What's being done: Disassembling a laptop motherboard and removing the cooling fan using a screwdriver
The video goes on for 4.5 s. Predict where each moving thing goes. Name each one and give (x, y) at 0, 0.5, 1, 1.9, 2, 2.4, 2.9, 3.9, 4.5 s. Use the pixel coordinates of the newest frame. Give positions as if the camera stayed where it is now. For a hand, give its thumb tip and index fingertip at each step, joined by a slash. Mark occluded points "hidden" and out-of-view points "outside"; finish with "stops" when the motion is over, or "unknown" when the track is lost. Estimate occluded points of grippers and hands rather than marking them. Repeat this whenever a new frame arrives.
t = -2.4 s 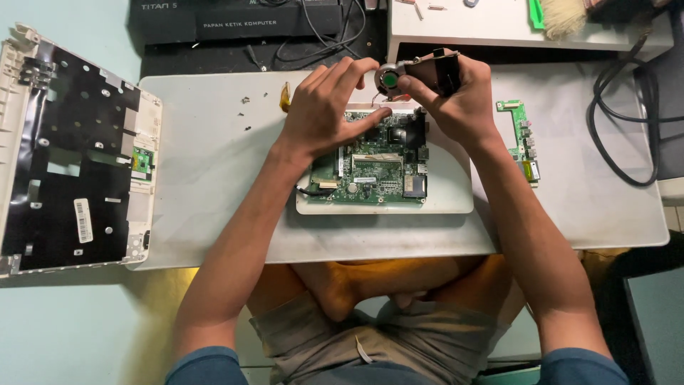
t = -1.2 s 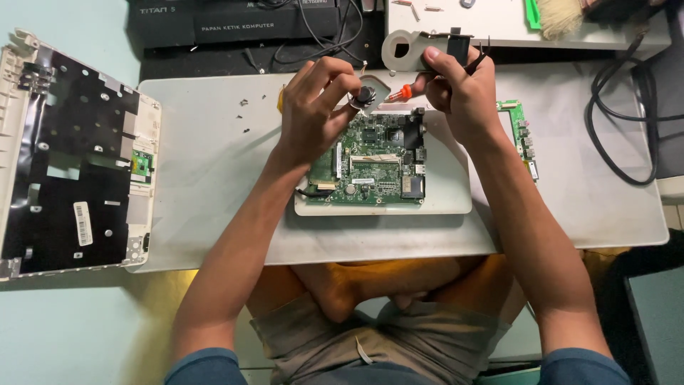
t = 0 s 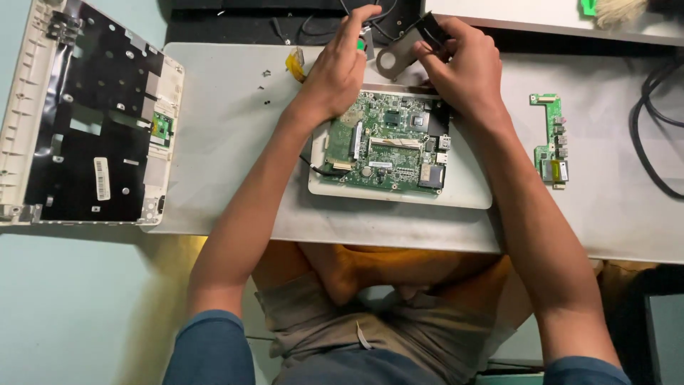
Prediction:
small cooling fan with green sticker: (363, 45) (387, 63) (381, 58) (377, 58) stops
metal heatsink plate with black end: (410, 47) (427, 63) (412, 62) stops
orange and black screwdriver: (442, 72) (442, 72) (442, 72) (467, 8) (466, 8) (477, 16) (461, 28) (481, 40) (488, 42)
green laptop motherboard: (387, 143) (387, 143) (387, 143) (387, 143) (387, 143) (387, 143) (387, 143) (398, 144) (405, 135)
thin metal tweezers: hidden (442, 47) (488, 56) hidden hidden hidden hidden hidden hidden
left hand: (359, 51)/(379, 12) (389, 60)/(389, 51) (397, 58)/(393, 58) (388, 65)/(388, 60) (387, 63)/(388, 59) (354, 13)/(373, 28) (337, 41)/(344, 52) (401, 130)/(398, 101) (407, 96)/(396, 74)
right hand: (419, 48)/(431, 43) (427, 52)/(443, 50) (476, 65)/(481, 53) (485, 58)/(494, 45) (484, 60)/(493, 47) (508, 43)/(520, 30) (494, 47)/(476, 33) (509, 23)/(519, 65) unknown

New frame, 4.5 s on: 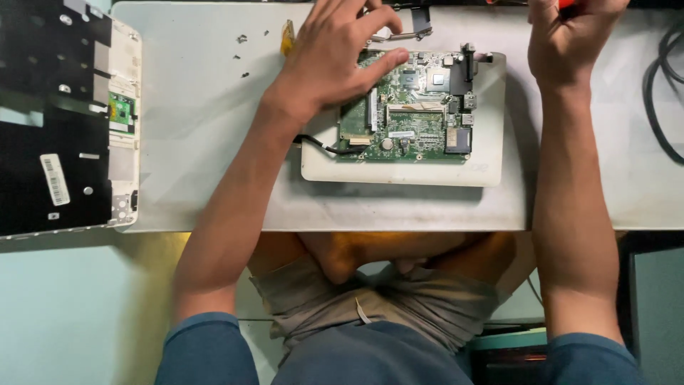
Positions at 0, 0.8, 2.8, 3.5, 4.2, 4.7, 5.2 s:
orange and black screwdriver: outside outside hidden outside (489, 6) (474, 11) (459, 16)
green laptop motherboard: (406, 107) (407, 108) (423, 117) (426, 109) (424, 106) (432, 106) (436, 110)
left hand: (409, 62)/(395, 35) (406, 96)/(386, 52) (413, 166)/(406, 156) (414, 29)/(412, 29) (393, 98)/(412, 93) (413, 100)/(414, 99) (417, 98)/(411, 103)

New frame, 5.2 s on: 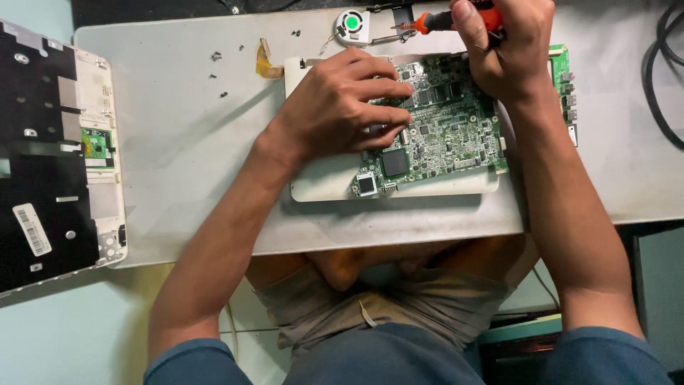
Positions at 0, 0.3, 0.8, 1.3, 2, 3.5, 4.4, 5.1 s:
green laptop motherboard: (427, 123) (420, 124) (427, 123) (423, 123) (422, 123) (419, 119) (409, 119) (398, 126)
left hand: (406, 116)/(401, 122) (400, 114)/(380, 125) (406, 101)/(395, 115) (375, 116)/(393, 115) (389, 128)/(390, 129) (371, 100)/(358, 72) (407, 110)/(415, 58) (406, 122)/(422, 68)
right hand: (463, 1)/(471, 17) (453, 10)/(458, 23) outside/(470, 15) (457, 1)/(467, 12) (457, 1)/(462, 8) (457, 2)/(460, 13) (456, 2)/(455, 14) outside/(455, 11)

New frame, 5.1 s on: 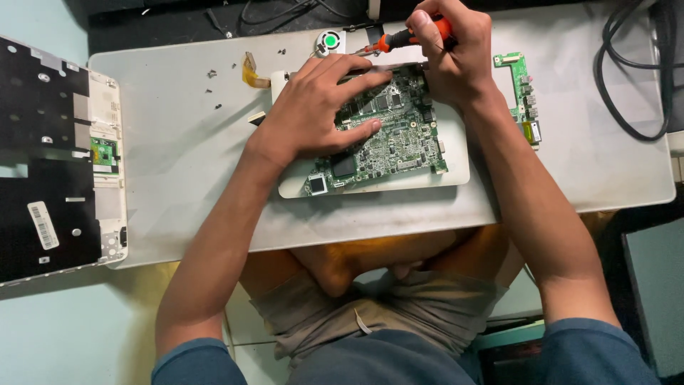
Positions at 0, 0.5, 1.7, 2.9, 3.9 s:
orange and black screwdriver: (405, 37) (410, 28) (444, 24) (460, 24) (459, 34)
left hand: (378, 123)/(388, 74) (379, 125)/(379, 81) (378, 127)/(380, 74) (309, 53)/(301, 39) (318, 51)/(306, 62)
right hand: (419, 12)/(414, 26) (435, 1)/(425, 14) outside/(460, 12) outside/(479, 9) (473, 3)/(468, 15)

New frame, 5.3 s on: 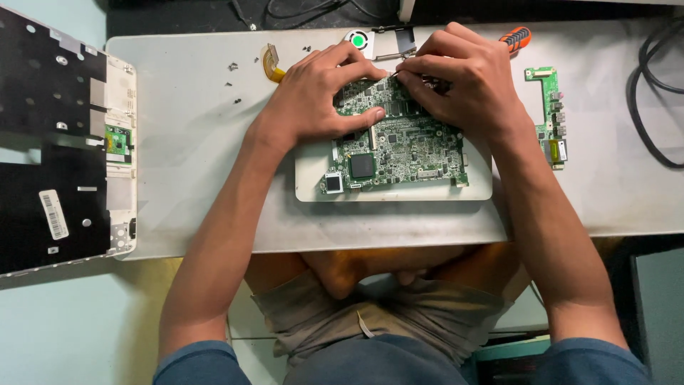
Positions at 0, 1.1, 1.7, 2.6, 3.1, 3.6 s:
thin metal tweezers: (400, 73) (398, 74) (399, 74) (398, 74) (398, 74) (473, 26)
right hand: (397, 66)/(402, 73) (399, 69)/(402, 78) (398, 67)/(403, 76) (398, 68)/(400, 73) (398, 67)/(399, 73) (474, 27)/(468, 26)

